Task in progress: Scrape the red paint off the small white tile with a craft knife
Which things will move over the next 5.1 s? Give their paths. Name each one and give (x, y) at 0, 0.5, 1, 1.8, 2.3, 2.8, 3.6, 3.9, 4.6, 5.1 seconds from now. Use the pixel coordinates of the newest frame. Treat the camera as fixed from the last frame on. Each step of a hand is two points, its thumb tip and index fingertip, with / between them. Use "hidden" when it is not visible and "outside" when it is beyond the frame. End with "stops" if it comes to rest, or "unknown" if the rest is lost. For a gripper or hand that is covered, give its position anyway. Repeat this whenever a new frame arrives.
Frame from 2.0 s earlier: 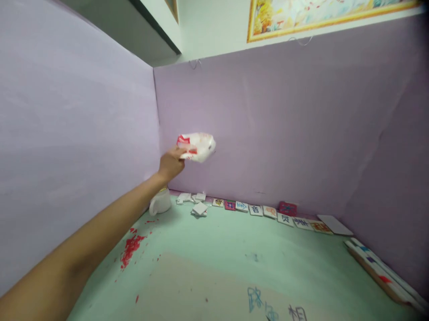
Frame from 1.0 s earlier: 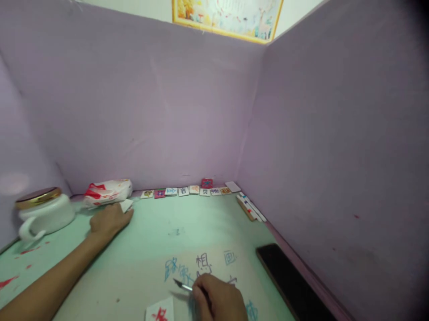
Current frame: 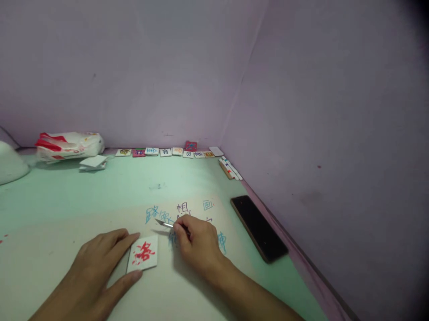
craft knife: (172, 226) (172, 229) (169, 235) (168, 261) (168, 261) (172, 251) (168, 262) (167, 263) (163, 259) (172, 245)
small white tile with red paint: (143, 253) (142, 253) (137, 264) (138, 269) (138, 271) (138, 272) (135, 270) (135, 269) (137, 272) (139, 267)
left hand: (131, 266)/(138, 235) (135, 270)/(137, 241) (134, 275)/(139, 246) (139, 285)/(142, 257) (140, 288)/(143, 259) (140, 290)/(144, 259) (133, 291)/(146, 250) (139, 285)/(148, 252) (136, 290)/(150, 257) (139, 286)/(147, 250)
right hand: (180, 226)/(175, 230) (179, 229)/(175, 234) (178, 233)/(174, 239) (167, 259)/(172, 263) (169, 256)/(176, 264) (175, 254)/(174, 251) (168, 261)/(173, 263) (166, 262)/(171, 265) (166, 255)/(175, 256) (173, 247)/(175, 248)

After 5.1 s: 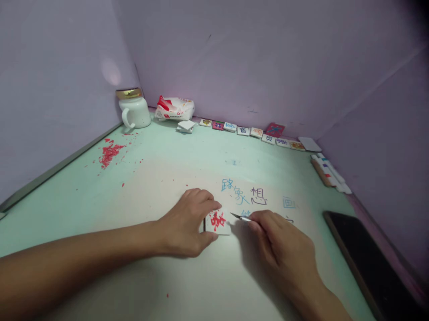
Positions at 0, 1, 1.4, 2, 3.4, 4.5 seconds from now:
craft knife: (247, 219) (238, 225) (238, 227) (242, 214) (235, 223) (238, 224)
right hand: (253, 222)/(247, 224) (249, 227)/(237, 220) (249, 233)/(237, 222) (252, 224)/(241, 214) (245, 226)/(235, 222) (247, 229)/(236, 222)

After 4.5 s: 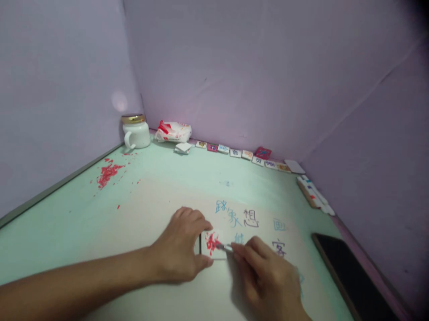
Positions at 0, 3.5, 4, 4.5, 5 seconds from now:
craft knife: (232, 249) (238, 205) (241, 220) (245, 239) (235, 253)
right hand: (240, 254)/(231, 247) (244, 202)/(239, 213) unknown

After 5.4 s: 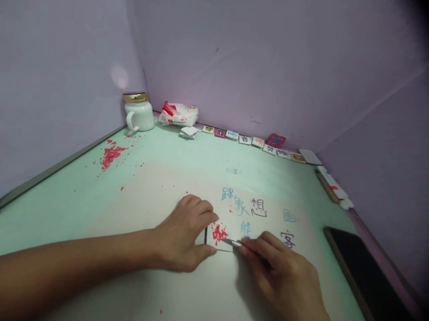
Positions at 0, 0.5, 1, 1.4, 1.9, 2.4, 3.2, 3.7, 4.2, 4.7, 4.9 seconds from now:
craft knife: (240, 244) (243, 239) (239, 241) (247, 223) (243, 246) (246, 224) (250, 226) (235, 243) (241, 242) (245, 230) (248, 230)
left hand: (211, 249)/(219, 227) (211, 247)/(219, 227) (211, 248)/(219, 228) (211, 251)/(218, 229) (210, 250)/(218, 227) (210, 252)/(217, 231) (209, 255)/(218, 231) (211, 256)/(220, 230) (212, 252)/(214, 222) (212, 255)/(215, 226) (211, 257)/(217, 227)
right hand: (246, 246)/(240, 246) (250, 240)/(245, 239) (245, 241)/(240, 244) (254, 227)/(252, 228) (246, 246)/(241, 246) (250, 227)/(248, 229) (250, 230)/(249, 231) (239, 242)/(236, 244) (245, 242)/(242, 242) (248, 229)/(247, 231) (250, 233)/(247, 233)

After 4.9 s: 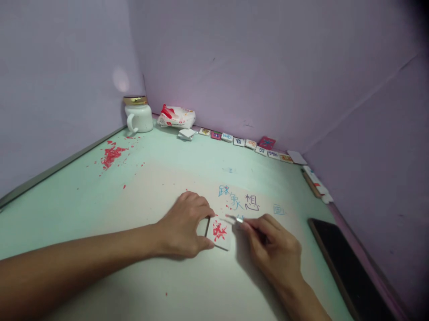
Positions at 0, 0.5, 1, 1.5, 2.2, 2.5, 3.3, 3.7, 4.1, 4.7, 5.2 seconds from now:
craft knife: (243, 221) (241, 232) (272, 214) (253, 216) (237, 233) (236, 225) (236, 232) (234, 236) (253, 215) (237, 229) (243, 225)
small white tile with red paint: (219, 233) (218, 227) stops
left hand: (211, 246)/(215, 220) (217, 245)/(219, 215) (210, 236)/(219, 213) stops
right hand: (245, 222)/(243, 224) (246, 233)/(242, 234) (262, 219)/(261, 217) (262, 215)/(260, 214) (242, 234)/(237, 235) (241, 225)/(238, 226) (239, 234)/(236, 235) (241, 235)/(236, 237) (251, 218)/(250, 219) (240, 226)/(239, 230) (247, 225)/(244, 226)

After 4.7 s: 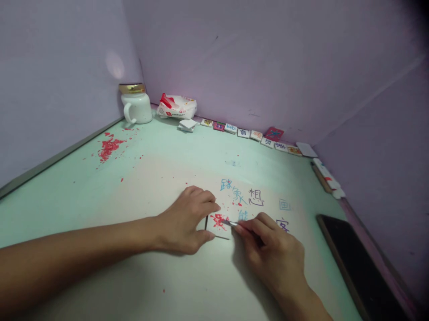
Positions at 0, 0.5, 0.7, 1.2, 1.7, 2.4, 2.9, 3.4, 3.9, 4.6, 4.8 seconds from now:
craft knife: (237, 225) (244, 222) (236, 225) (237, 222) (248, 207) (235, 226) (235, 225) (239, 220) (239, 223) (236, 216) (238, 208)
left hand: (212, 236)/(221, 217) (211, 234)/(215, 209) (212, 236)/(216, 212) (212, 234)/(216, 214) (209, 236)/(216, 213) (219, 239)/(220, 209) (220, 239)/(220, 207) (216, 234)/(217, 214) (215, 234)/(215, 210) stops
right hand: (241, 223)/(240, 226) (248, 222)/(245, 223) (240, 224)/(237, 228) (241, 221)/(240, 227) (250, 208)/(248, 211) (238, 225)/(236, 227) (239, 225)/(237, 228) (239, 219)/(238, 223) (241, 221)/(240, 223) (235, 214)/(236, 217) (241, 208)/(241, 212)

